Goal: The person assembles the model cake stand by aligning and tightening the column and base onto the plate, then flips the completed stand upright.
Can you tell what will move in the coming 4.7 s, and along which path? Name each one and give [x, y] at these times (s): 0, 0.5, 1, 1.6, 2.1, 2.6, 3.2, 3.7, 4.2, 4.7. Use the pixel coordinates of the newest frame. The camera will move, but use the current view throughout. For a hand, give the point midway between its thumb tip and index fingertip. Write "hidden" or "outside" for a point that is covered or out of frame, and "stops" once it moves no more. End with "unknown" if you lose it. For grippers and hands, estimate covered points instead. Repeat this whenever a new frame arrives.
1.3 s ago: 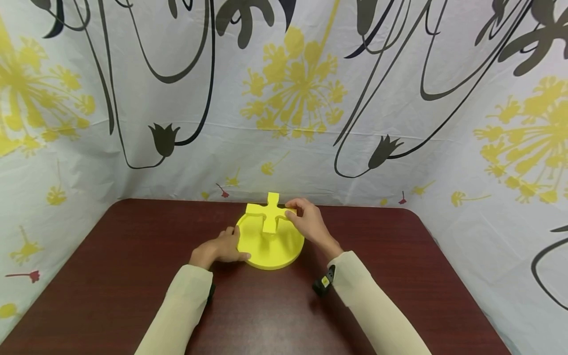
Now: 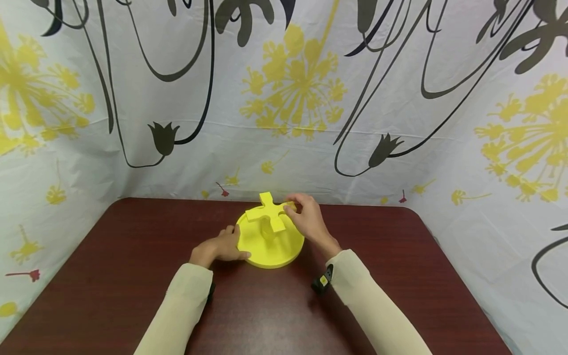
right hand: [289, 204] [287, 206] [284, 211] [287, 206] [286, 208] [282, 214] [281, 215] [286, 214] [300, 236] [299, 238]

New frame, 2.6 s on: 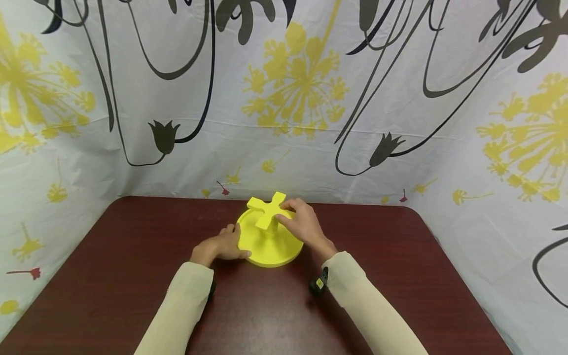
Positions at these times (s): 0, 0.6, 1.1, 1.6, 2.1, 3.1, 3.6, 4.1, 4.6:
yellow cross-shaped base: [271, 209] [271, 209] [271, 209] [271, 209] [271, 209] [274, 185] [278, 176] [279, 170] hidden
yellow round plate with column: [270, 239] [270, 239] [270, 239] [270, 239] [270, 239] [275, 224] [277, 212] [279, 204] hidden
right hand: [282, 213] [282, 214] [286, 214] [301, 236] [299, 237] [311, 226] [314, 216] [317, 208] unknown

